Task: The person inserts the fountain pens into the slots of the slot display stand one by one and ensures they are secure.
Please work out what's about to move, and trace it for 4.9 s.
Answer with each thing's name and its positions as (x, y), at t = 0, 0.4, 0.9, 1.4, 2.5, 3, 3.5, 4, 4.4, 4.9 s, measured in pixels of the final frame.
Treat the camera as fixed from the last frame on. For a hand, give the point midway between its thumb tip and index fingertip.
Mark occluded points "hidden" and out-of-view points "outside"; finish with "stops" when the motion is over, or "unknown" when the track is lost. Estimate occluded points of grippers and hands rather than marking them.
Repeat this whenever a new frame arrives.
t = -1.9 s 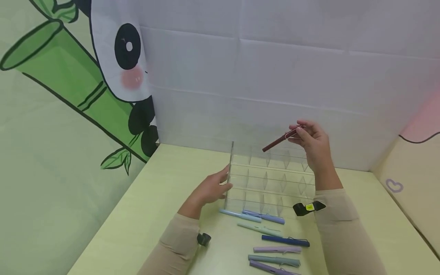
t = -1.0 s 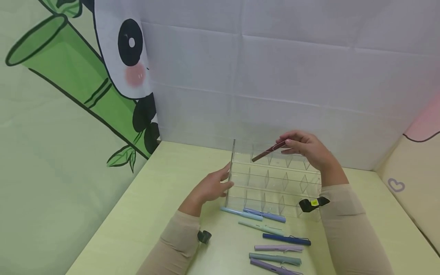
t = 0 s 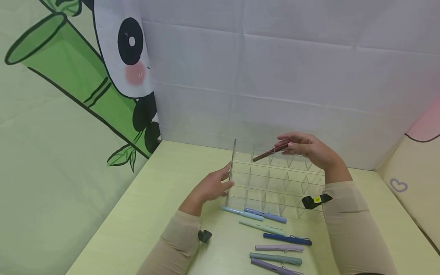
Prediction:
dark blue fountain pen: (287, 240) (287, 240) (287, 240) (287, 240) (287, 233) (297, 227) (300, 219) (300, 210) (315, 170) (310, 148)
right hand: (277, 143) (290, 126) (314, 151) (285, 206) (299, 233) (299, 223) (291, 210) (293, 197) (316, 157) (316, 138)

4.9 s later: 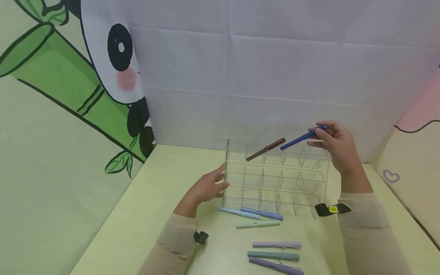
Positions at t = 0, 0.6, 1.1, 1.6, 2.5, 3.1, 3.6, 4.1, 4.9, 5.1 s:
dark blue fountain pen: (303, 138) (288, 147) stops
pale mint green fountain pen: (258, 224) (258, 224) (258, 224) (258, 224) (258, 224) (258, 224) (263, 219) (265, 219) (288, 208) (285, 207)
right hand: (309, 128) (292, 139) (291, 140) (289, 143) (307, 153) (268, 206) (272, 218) (278, 219) (278, 200) (275, 200)

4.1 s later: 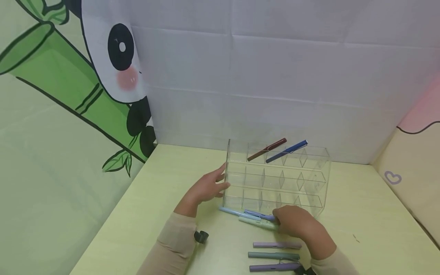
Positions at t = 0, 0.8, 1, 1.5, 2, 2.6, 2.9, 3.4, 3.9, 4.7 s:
pale mint green fountain pen: (261, 224) (283, 213) (281, 213) (293, 199) (330, 146) (311, 145) (307, 149) stops
right hand: (275, 225) (274, 205) (271, 204) (286, 185) (337, 135) (317, 135) (311, 141) (309, 143) (314, 137) (302, 180)

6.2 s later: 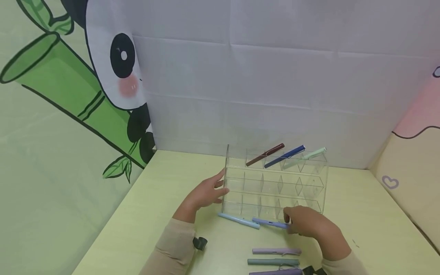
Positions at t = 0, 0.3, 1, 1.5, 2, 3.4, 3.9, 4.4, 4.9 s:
periwinkle blue fountain pen: (273, 224) (283, 219) (279, 216) (284, 173) (268, 175) (263, 178) stops
right hand: (281, 227) (285, 219) (271, 203) (289, 166) (274, 165) (296, 152) (254, 205) (249, 225) (256, 224)

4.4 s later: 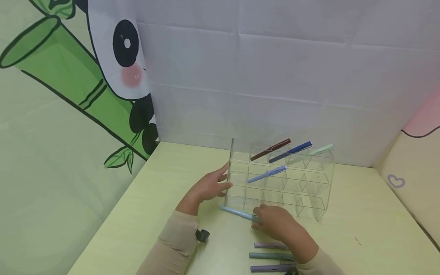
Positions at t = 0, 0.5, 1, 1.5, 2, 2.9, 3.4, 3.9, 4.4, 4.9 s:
light sky blue fountain pen: (241, 213) (244, 216) (264, 213) (281, 210) (284, 204) (296, 173) (285, 181) stops
right hand: (249, 222) (256, 221) (270, 218) (274, 202) (281, 193) (302, 165) (292, 172) (291, 173) (312, 163) (297, 198)

